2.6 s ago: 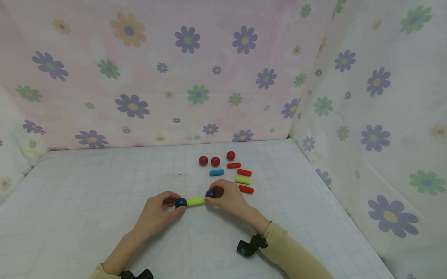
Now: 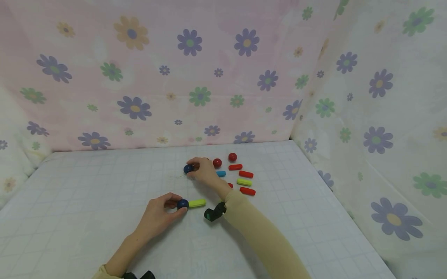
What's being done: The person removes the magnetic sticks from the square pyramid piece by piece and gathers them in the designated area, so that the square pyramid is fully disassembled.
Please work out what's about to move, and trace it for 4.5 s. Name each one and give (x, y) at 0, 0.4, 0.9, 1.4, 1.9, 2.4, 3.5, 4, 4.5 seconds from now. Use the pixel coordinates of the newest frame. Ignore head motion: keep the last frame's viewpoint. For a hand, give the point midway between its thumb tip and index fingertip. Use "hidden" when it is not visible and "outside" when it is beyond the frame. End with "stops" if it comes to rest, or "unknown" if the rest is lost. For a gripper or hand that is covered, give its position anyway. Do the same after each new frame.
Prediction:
yellow-green magnetic stick: (198, 204) (198, 204) (198, 204) (198, 204) (198, 204) (201, 206) (207, 207) (212, 202) (210, 201)
right hand: (190, 169) (192, 168) (199, 179) (201, 200) (199, 206) (196, 210) (203, 210) (208, 204) (207, 202)

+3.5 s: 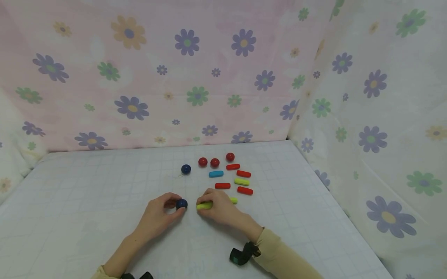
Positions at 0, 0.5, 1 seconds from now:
right hand: (200, 209) (205, 203) (205, 201)

